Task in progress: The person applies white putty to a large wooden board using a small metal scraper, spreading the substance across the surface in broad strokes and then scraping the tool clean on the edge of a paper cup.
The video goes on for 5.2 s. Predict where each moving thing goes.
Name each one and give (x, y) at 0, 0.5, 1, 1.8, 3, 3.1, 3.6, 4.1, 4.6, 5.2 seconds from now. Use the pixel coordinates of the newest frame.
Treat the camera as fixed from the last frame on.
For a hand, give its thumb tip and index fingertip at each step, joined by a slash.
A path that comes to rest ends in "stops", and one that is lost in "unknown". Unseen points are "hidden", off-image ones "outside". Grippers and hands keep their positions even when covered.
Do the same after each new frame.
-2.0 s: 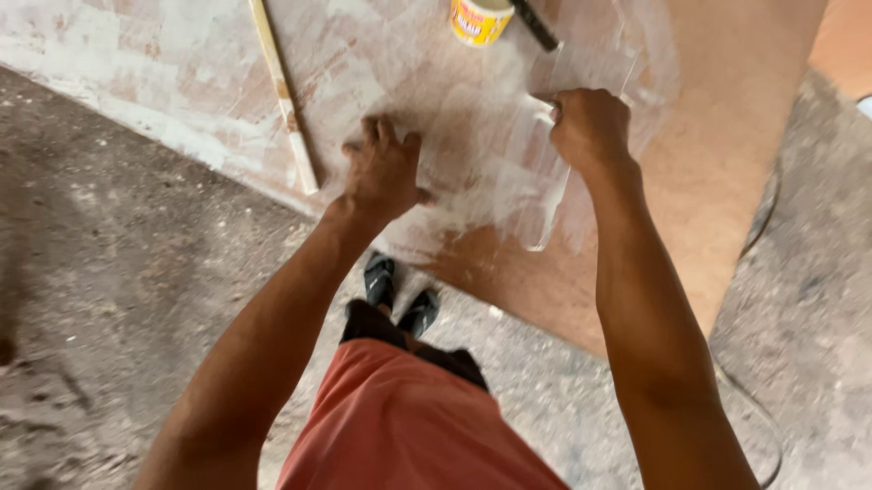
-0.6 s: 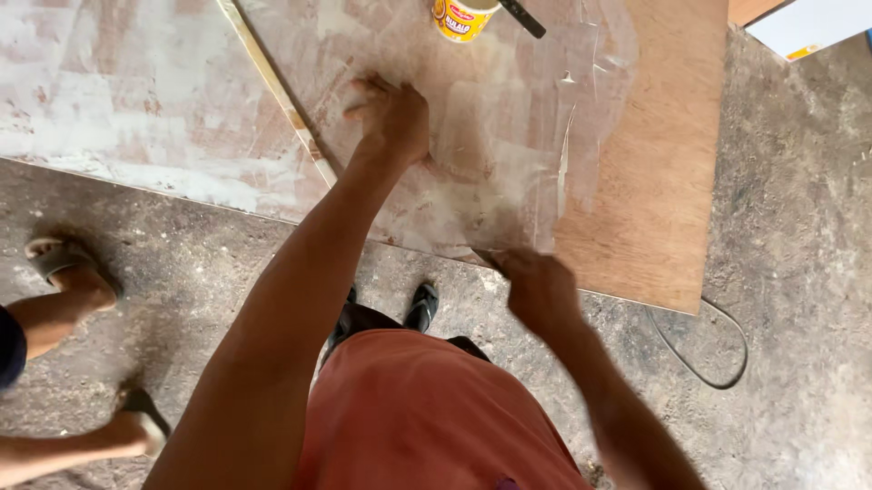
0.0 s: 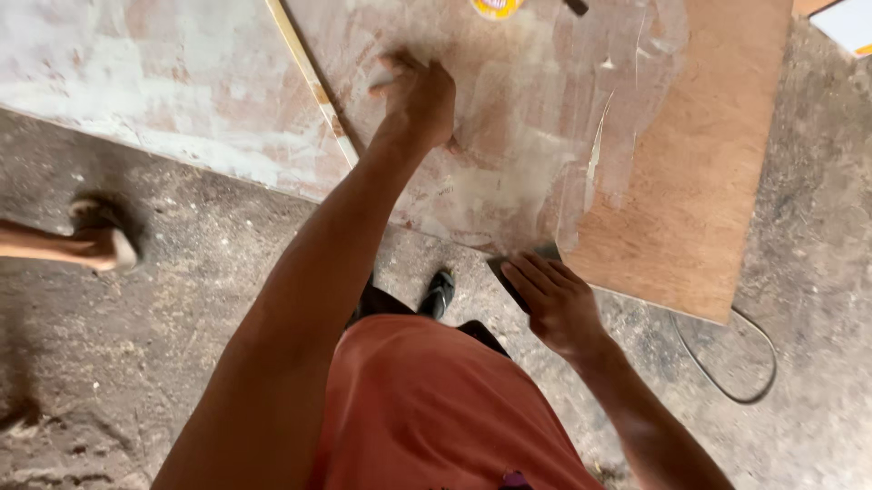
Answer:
flat metal putty scraper: (520, 272) (509, 260) (517, 265) (479, 239) (448, 237) (453, 251) (459, 217) (528, 276) (552, 185) (628, 4)
left hand: (452, 150)/(428, 57) (449, 147)/(426, 52) (454, 144)/(431, 54) (430, 120)/(430, 91) (430, 106)/(435, 83) (429, 115)/(433, 83) (425, 133)/(429, 86) (421, 110)/(422, 84) (421, 121)/(421, 89) (456, 107)/(409, 19)
right hand: (532, 278)/(505, 261) (521, 279)/(497, 258) (525, 262)/(494, 253) (508, 229)/(480, 215) (465, 257)/(436, 239) (476, 253)/(447, 236) (484, 220)/(441, 207) (527, 277)/(505, 271) (575, 201)/(552, 194) (647, 7)/outside

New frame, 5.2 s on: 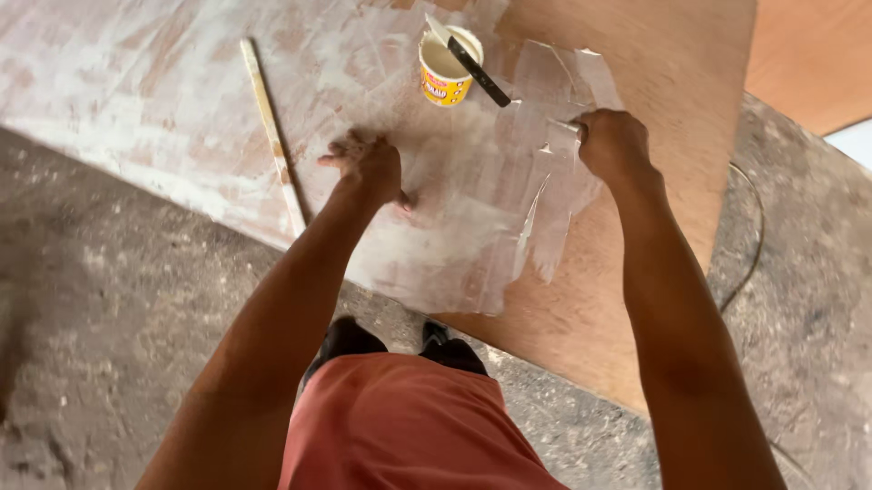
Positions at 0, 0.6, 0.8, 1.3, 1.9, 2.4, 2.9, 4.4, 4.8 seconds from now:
flat metal putty scraper: (568, 128) (545, 176) (534, 51) (533, 34) (534, 16) (549, 18) (604, 42) (550, 328) (543, 270)
left hand: (412, 205)/(377, 135) (396, 187)/(369, 115) (396, 186)/(367, 111) (395, 187)/(366, 112) (395, 189)/(367, 113) (397, 193)/(370, 115) (401, 197)/(372, 116) (422, 201)/(398, 142) (425, 209)/(401, 145)
right hand: (584, 131)/(574, 125) (564, 169)/(554, 169) (552, 59)/(539, 54) (550, 41)/(542, 40) (544, 34)/(539, 25) (564, 25)/(553, 19) (621, 48)/(610, 43) (575, 345)/(547, 322) (565, 287)/(546, 268)

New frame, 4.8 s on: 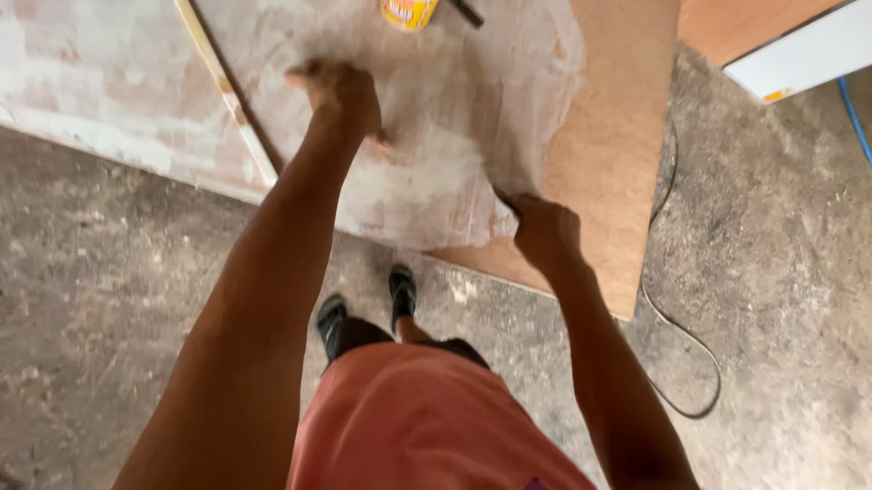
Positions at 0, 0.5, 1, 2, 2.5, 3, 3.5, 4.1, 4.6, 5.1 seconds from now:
flat metal putty scraper: (505, 206) (480, 214) (470, 264) (550, 274) (531, 157) (545, 203) (500, 250) (157, 160) (148, 125) (285, 128)
yellow paper cup of putty: (409, 11) (409, 11) (409, 11) (409, 11) (409, 11) (409, 11) (409, 11) outside (470, 42) (509, 97)
black-handled knife: (466, 12) (466, 12) (466, 12) (466, 12) (466, 12) (466, 12) (466, 12) outside (493, 39) (500, 114)
left hand: (382, 156)/(345, 87) (380, 147)/(344, 86) (383, 148)/(340, 89) (351, 109)/(335, 75) (647, 471)/(663, 371) (718, 450)/(739, 325) (486, 263)/(494, 243) (111, 177)/(122, 174) (75, 127)/(76, 123) (230, 130)/(230, 128)
right hand: (528, 219)/(508, 204) (503, 224)/(488, 219) (475, 275)/(460, 259) (553, 278)/(552, 261) (529, 165)/(527, 149) (553, 212)/(553, 199) (483, 249)/(493, 235) outside (464, 99)/outside (487, 162)/(552, 82)

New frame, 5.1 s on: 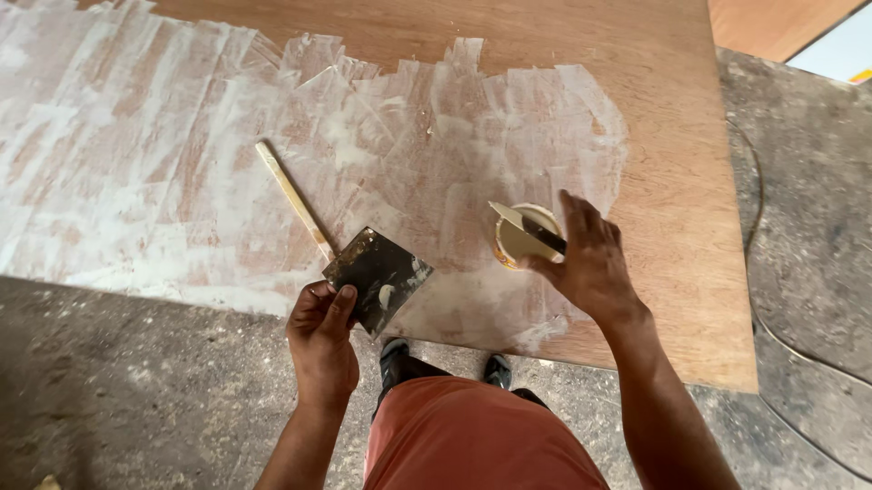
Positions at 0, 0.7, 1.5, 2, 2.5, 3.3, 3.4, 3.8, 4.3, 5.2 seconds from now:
flat metal putty scraper: (377, 279) (403, 309) (446, 302) (455, 314) (434, 311) (337, 329) (338, 322) (354, 311) (411, 266) (615, 305)
yellow paper cup of putty: (525, 237) (559, 273) stops
black-handled knife: (529, 226) (556, 115) (647, 234) (652, 226) (661, 189) (434, 89) (433, 79) (434, 73) (579, 151) (741, 359)
left hand: (346, 289)/(345, 288) (376, 335)/(369, 335) (422, 325)/(412, 320) (432, 337)/(423, 332) (412, 337)/(403, 337) (323, 359)/(316, 365) (323, 354)/(316, 358) (343, 340)/(336, 344) (393, 286)/(390, 284) (595, 322)/(590, 308)
right hand: (526, 261)/(567, 194) (557, 131)/(552, 119) (644, 261)/(629, 248) (642, 244)/(622, 228) (649, 199)/(630, 185) (451, 95)/(437, 89) (451, 90)/(438, 84) (454, 79)/(439, 73) (590, 144)/(578, 141) (719, 383)/(700, 364)

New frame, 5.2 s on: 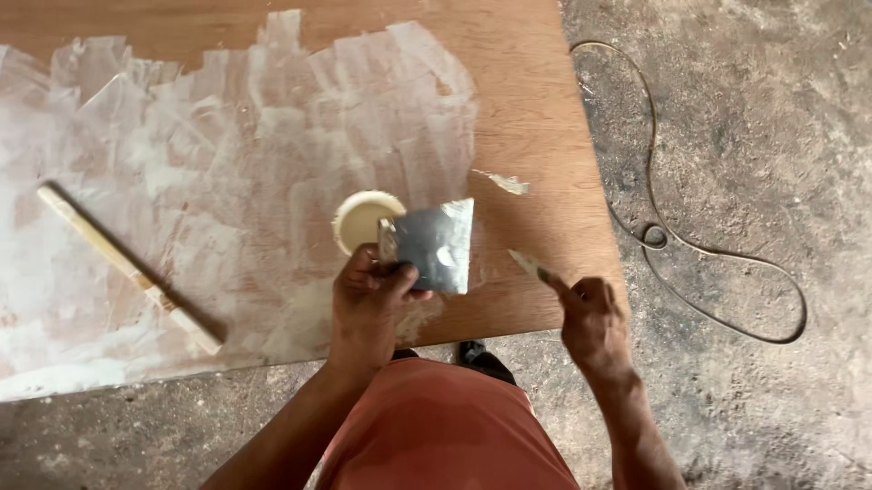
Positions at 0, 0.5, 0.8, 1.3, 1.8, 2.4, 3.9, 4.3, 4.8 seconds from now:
flat metal putty scraper: (429, 248) (506, 289) (507, 297) (492, 299) (473, 257) (483, 246) (493, 292) (493, 294) (485, 293)
black-handled knife: (538, 271) (572, 322) (543, 286) (525, 305) (558, 313) (514, 294) (527, 328) (515, 331) (531, 291)
left hand: (412, 270)/(405, 257) (476, 294)/(481, 291) (478, 294)/(480, 295) (461, 288)/(463, 292) (436, 260)/(457, 259) (473, 260)/(452, 224) (464, 301)/(466, 305) (469, 303)/(468, 309) (462, 298)/(463, 306)
right hand: (577, 293)/(559, 279) (603, 341)/(597, 328) (571, 308)/(561, 299) (561, 322)/(554, 310) (583, 326)/(581, 341) (538, 324)/(538, 308) (558, 347)/(551, 338) (544, 348)/(538, 337) (547, 322)/(543, 313)

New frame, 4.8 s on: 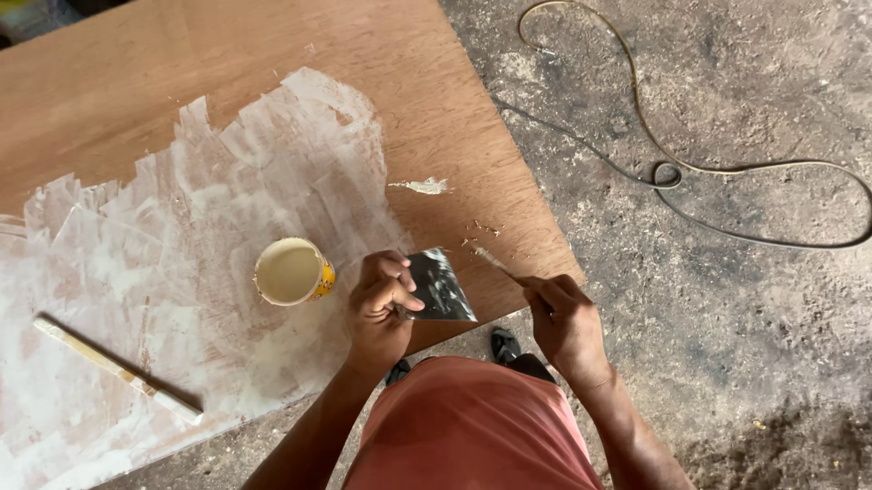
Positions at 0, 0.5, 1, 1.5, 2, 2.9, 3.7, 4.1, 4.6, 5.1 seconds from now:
flat metal putty scraper: (436, 286) (387, 273) (412, 270) (421, 235) (492, 228) (621, 281) (602, 272) (564, 301) (635, 255) (642, 265)
black-handled knife: (501, 267) (651, 192) (627, 218) (537, 237) (462, 243) (528, 247) (542, 265) (549, 252) (534, 262) (539, 247)
left hand: (420, 297)/(413, 306) (370, 300)/(364, 301) (392, 299)/(398, 282) (420, 284)/(412, 258) (485, 275)/(484, 271) (513, 270)/(510, 281) (518, 275)/(510, 279) (513, 275)/(505, 282) (517, 289)/(502, 289) (509, 278)/(512, 284)
right hand: (527, 292)/(520, 284) (656, 221)/(654, 230) (646, 242)/(643, 245) (562, 270)/(556, 257) (495, 286)/(498, 276) (616, 287)/(624, 279) (603, 278)/(596, 272) (583, 281)/(587, 280) (624, 256)/(616, 259) (634, 272)/(631, 272)

